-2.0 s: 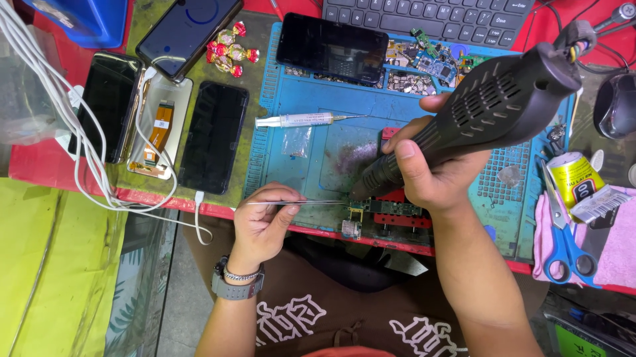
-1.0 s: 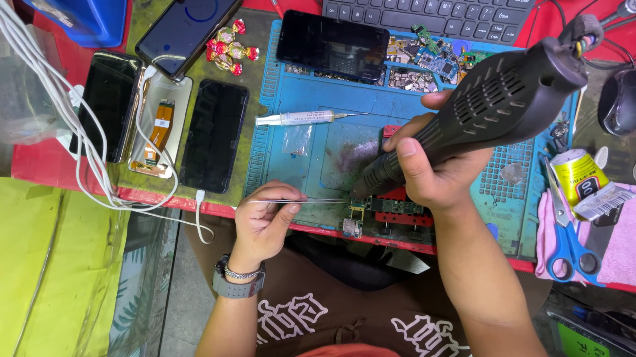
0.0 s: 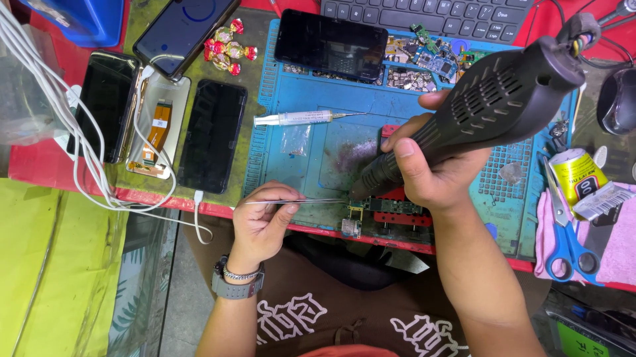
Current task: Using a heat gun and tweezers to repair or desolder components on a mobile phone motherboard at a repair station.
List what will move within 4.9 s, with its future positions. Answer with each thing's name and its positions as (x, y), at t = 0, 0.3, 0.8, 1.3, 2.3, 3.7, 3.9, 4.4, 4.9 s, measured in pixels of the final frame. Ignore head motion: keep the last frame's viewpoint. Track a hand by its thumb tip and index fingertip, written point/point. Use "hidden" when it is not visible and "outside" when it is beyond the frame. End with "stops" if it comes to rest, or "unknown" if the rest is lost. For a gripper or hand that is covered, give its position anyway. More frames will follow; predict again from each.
right hand: (405, 139)/(442, 98) (402, 139)/(440, 95) (403, 139)/(440, 99) (403, 139)/(438, 98) (405, 139)/(442, 101) (402, 140)/(432, 105) stops

